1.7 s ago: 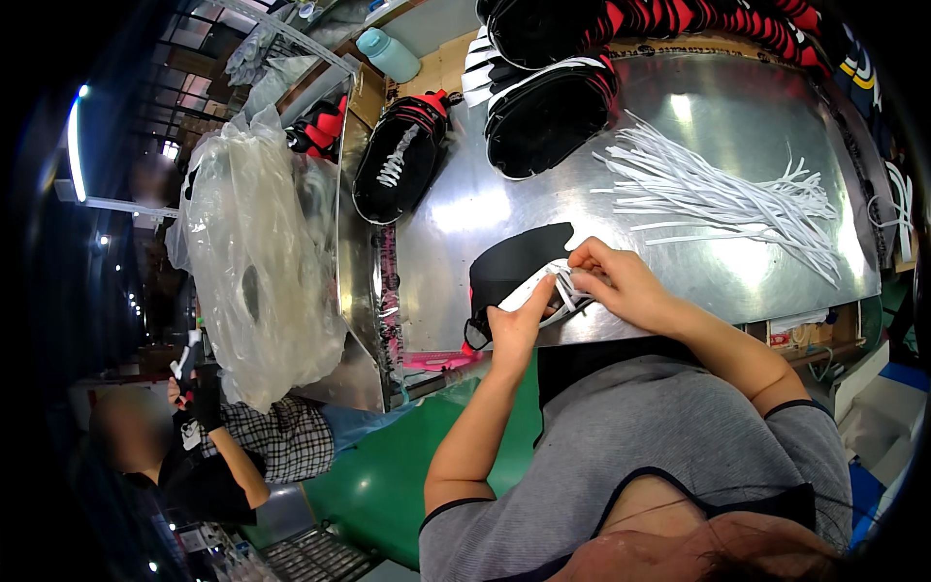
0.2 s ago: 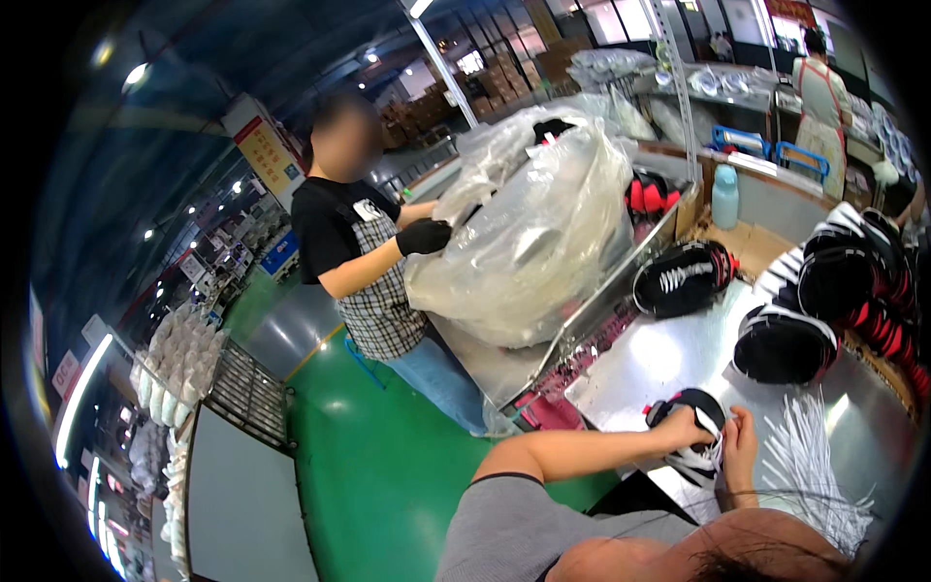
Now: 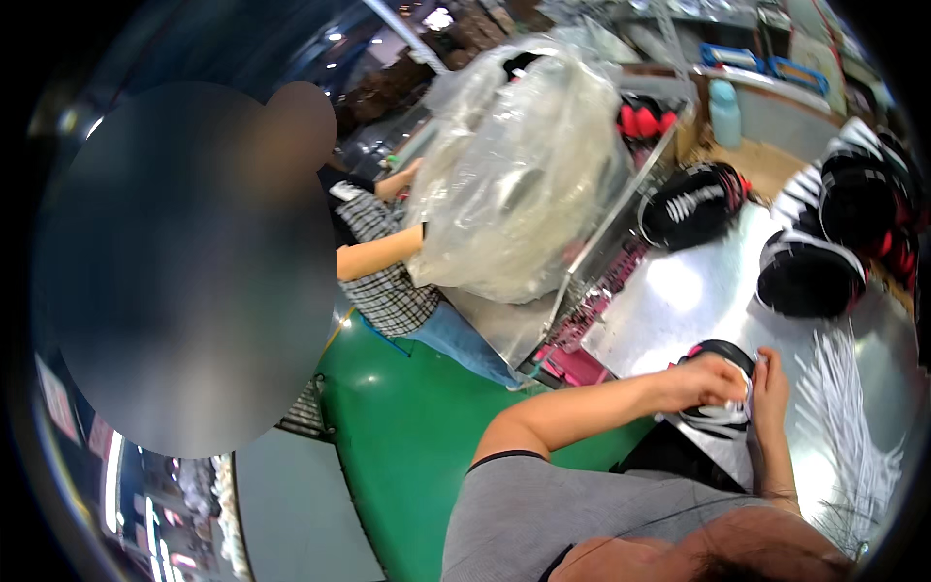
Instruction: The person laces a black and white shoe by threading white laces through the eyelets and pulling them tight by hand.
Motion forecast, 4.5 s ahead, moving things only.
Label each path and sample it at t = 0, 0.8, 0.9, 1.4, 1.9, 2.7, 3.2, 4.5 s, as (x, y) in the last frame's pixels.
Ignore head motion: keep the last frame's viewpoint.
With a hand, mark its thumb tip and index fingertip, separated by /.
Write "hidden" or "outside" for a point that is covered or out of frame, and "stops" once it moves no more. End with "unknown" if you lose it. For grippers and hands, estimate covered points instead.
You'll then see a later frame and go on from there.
black and white shoe upper: (716, 387) (725, 379) (725, 378) (726, 376) (731, 383) (731, 403) (719, 398) (737, 394)
white shoelace: (723, 412) (742, 395) (744, 394) (738, 391) (742, 397) (763, 414) (735, 424) (747, 408)
small lacing hook tool: hidden hidden hidden (731, 411) (755, 424) (813, 368) (756, 390) (776, 418)
left hand: (738, 389)/(739, 390) (723, 402)/(719, 390) (725, 401)/(719, 385) (723, 405)/(719, 389) (720, 408)/(715, 400) (711, 428)/(716, 413) (727, 400)/(722, 378) (724, 408)/(725, 363)

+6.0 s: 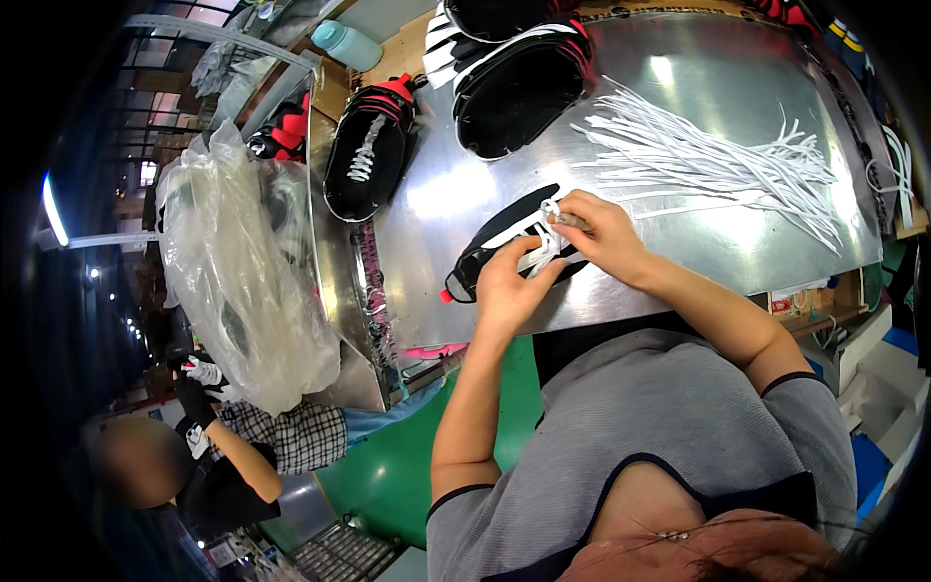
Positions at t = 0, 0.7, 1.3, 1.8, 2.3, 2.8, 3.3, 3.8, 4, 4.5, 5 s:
black and white shoe upper: (516, 244) (523, 243) (527, 253) (523, 265) (527, 266) (519, 277) (523, 274) (525, 272) (524, 272) (519, 269) (525, 276)
white shoelace: (545, 240) (552, 226) (563, 260) (561, 276) (553, 235) (546, 273) (555, 271) (560, 279) (560, 280) (539, 296) (560, 280)
small lacing hook tool: (570, 221) (579, 254) (628, 230) (553, 242) (601, 119) (570, 241) (562, 229) hidden hidden hidden (569, 242)
left hand: (557, 262)/(538, 244) (556, 255)/(537, 248) (556, 276)/(549, 274) (557, 281)/(553, 275) (557, 289)/(549, 280) (524, 271)/(493, 235) (530, 255)/(515, 242) (546, 267)/(518, 249) (544, 271)/(518, 249) (525, 270)/(518, 251) (541, 275)/(511, 237)
right hand: (558, 230)/(557, 221) (584, 252)/(588, 251) (608, 249)/(606, 232) (563, 257)/(552, 245) (573, 91)/(576, 76) (555, 255)/(551, 250) (542, 250)/(537, 243) (564, 259)/(569, 247) (567, 265)/(574, 257) (540, 277)/(540, 259) (559, 249)/(554, 233)

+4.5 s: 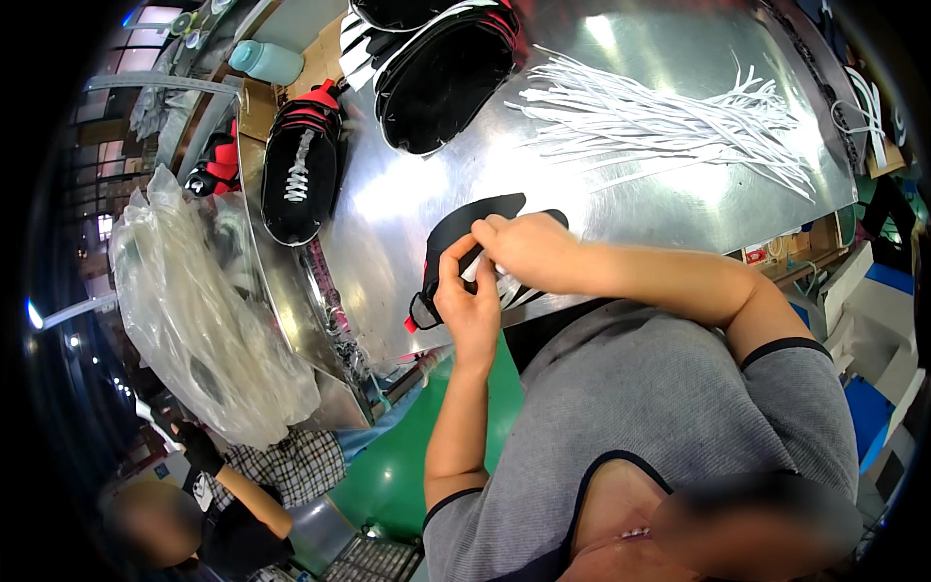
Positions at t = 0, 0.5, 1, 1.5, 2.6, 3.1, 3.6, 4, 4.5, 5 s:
black and white shoe upper: (480, 258) (490, 261) (498, 256) (505, 260) (506, 240) (506, 241) (506, 238) (515, 245) (514, 251) (287, 246)
white shoelace: (506, 282) (524, 263) (521, 282) (516, 270) (520, 239) (523, 237) (519, 228) (534, 236) (519, 237) (416, 203)
small lacing hook tool: hidden (528, 221) (528, 235) (528, 250) (551, 251) (553, 252) (556, 218) (558, 190) (574, 166) (617, 180)
left hand: (486, 258)/(476, 239) (504, 259)/(466, 226) (508, 269)/(484, 235) (493, 255)/(480, 231) (515, 271)/(502, 255) (525, 263)/(505, 254) (535, 272)/(524, 254) (532, 278)/(523, 266) (495, 330)/(494, 309) (341, 242)/(328, 232)
right hand: (504, 262)/(501, 244) (519, 230)/(511, 214) (524, 255)/(512, 251) (524, 264)/(518, 261) (531, 259)/(538, 255) (541, 263)/(545, 249) (535, 256)/(540, 249) (557, 206)/(553, 189) (569, 174)/(555, 166) (609, 191)/(608, 173)

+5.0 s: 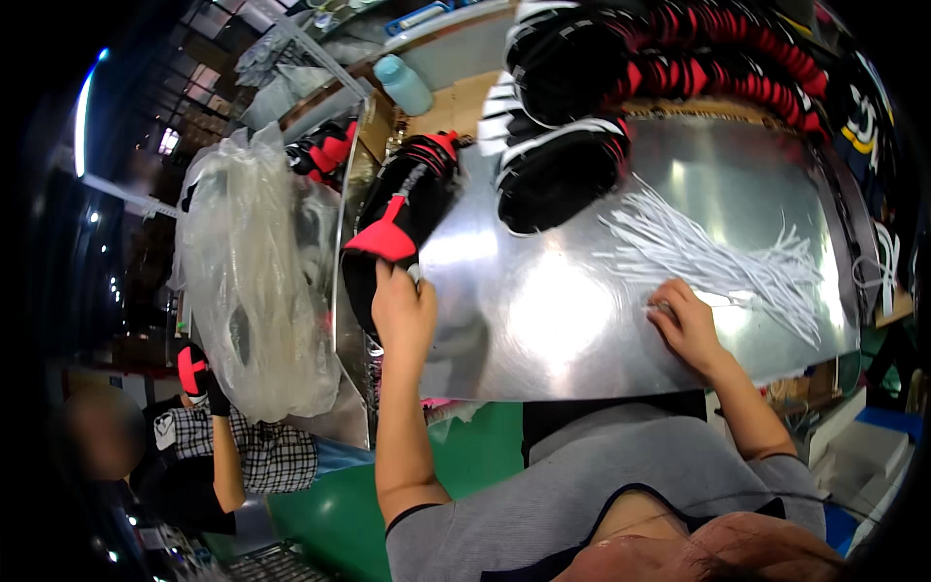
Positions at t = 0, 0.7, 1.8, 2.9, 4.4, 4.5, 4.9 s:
black and white shoe upper: (381, 262) (408, 190) stops
white shoelace: (494, 269) (402, 195) stops
black and white shoe upper: (560, 179) (558, 181) (518, 343) (516, 320) (532, 349) (530, 351) (510, 325)
white shoelace: hidden hidden hidden (592, 368) (579, 347) (577, 354) (551, 338)
small lacing hook tool: (662, 307) (599, 322) hidden hidden hidden hidden hidden
left hand: (421, 280)/(413, 266) (505, 216)/(490, 204) (524, 330)/(511, 319) (526, 305)/(545, 297) (561, 323)/(553, 302) (564, 325)/(554, 302) (531, 315)/(537, 307)
right hand: (653, 314)/(657, 300) (589, 336)/(584, 322) (828, 243)/(820, 234) (593, 290)/(592, 290) (564, 306)/(571, 291) (562, 304)/(569, 287) (584, 285)/(589, 261)

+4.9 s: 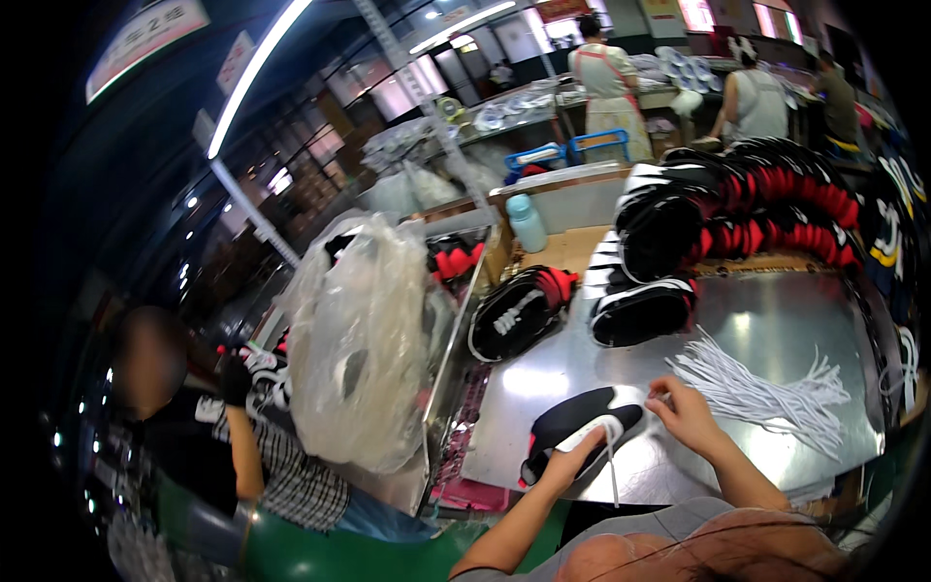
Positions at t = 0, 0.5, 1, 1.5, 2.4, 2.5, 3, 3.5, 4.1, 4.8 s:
black and white shoe upper: (585, 429) (582, 434) (580, 413) (555, 372) (610, 444) (605, 444) (606, 442) (607, 446) (610, 436) (605, 449)
white shoelace: (611, 451) (611, 455) (603, 434) (588, 428) (639, 434) (638, 433) (637, 429) (629, 426) (638, 466) (632, 467)
small lacing hook tool: hidden hidden (636, 430) (644, 493) (656, 420) (656, 419) (652, 454) (663, 436) (677, 415) (675, 426)
left hand: (599, 431)/(604, 427) (588, 434)/(589, 422) (588, 440)/(588, 430) (551, 400)/(547, 389) (634, 447)/(625, 442) (637, 447)/(624, 444) (636, 438)/(619, 445) (630, 461)/(632, 447) (613, 455)/(615, 443) (610, 453)/(612, 452)
right hand: (646, 408)/(653, 391) (626, 427)/(637, 402) (616, 435)/(616, 436) (628, 510)/(636, 509) (639, 422)/(640, 416) (640, 422)/(643, 412) (649, 459)/(653, 456) (635, 451)/(644, 440) (650, 435)/(666, 409) (648, 436)/(660, 422)

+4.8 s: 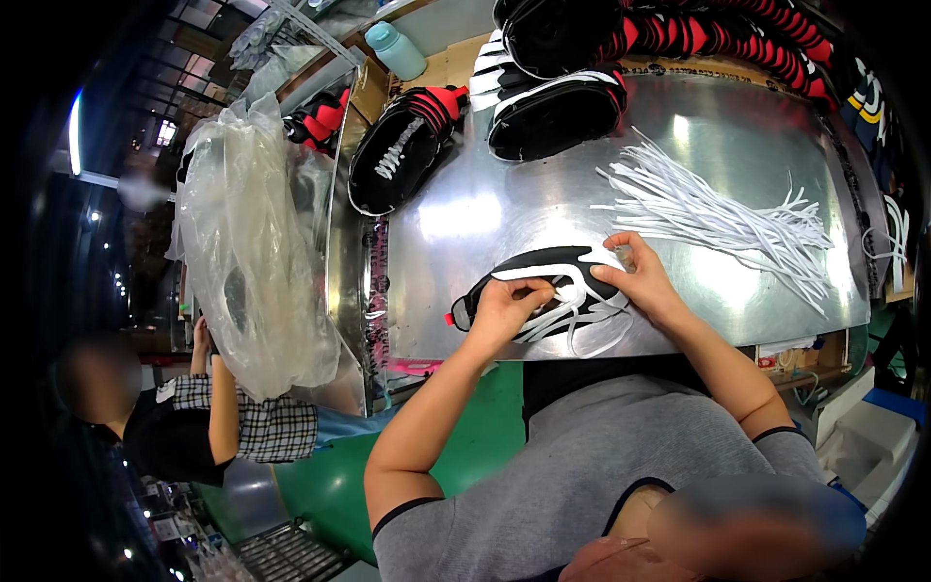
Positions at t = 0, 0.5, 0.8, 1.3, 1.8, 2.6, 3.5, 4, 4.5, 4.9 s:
black and white shoe upper: (541, 291) (544, 279) (570, 280) (568, 262) (555, 289) (554, 286) (546, 286) (553, 290) (550, 276) (552, 270)
white shoelace: (579, 308) (530, 291) (481, 291) (595, 279) (586, 297) (601, 307) (590, 299) (541, 280) (580, 283) (578, 274)
small lacing hook tool: (624, 255) (633, 255) (656, 257) (624, 269) (608, 256) hidden (577, 243) (574, 238) (594, 253) (594, 300)
left hand: (548, 296)/(550, 293) (444, 281)/(442, 282) (365, 297)/(364, 298) (575, 265)/(574, 261) (563, 251)/(574, 275) (574, 286)/(574, 283) (567, 286)/(572, 287) (458, 313)/(465, 296) (567, 311)/(559, 307) (566, 298)/(550, 287)
right hand: (591, 270)/(604, 249) (603, 265)/(614, 245) (631, 262)/(637, 242) (602, 271)/(597, 259) (586, 262)/(586, 245) (601, 287)/(608, 280) (579, 250)/(578, 239) (573, 242)/(579, 226) (600, 264)/(593, 247) (594, 307)/(596, 284)

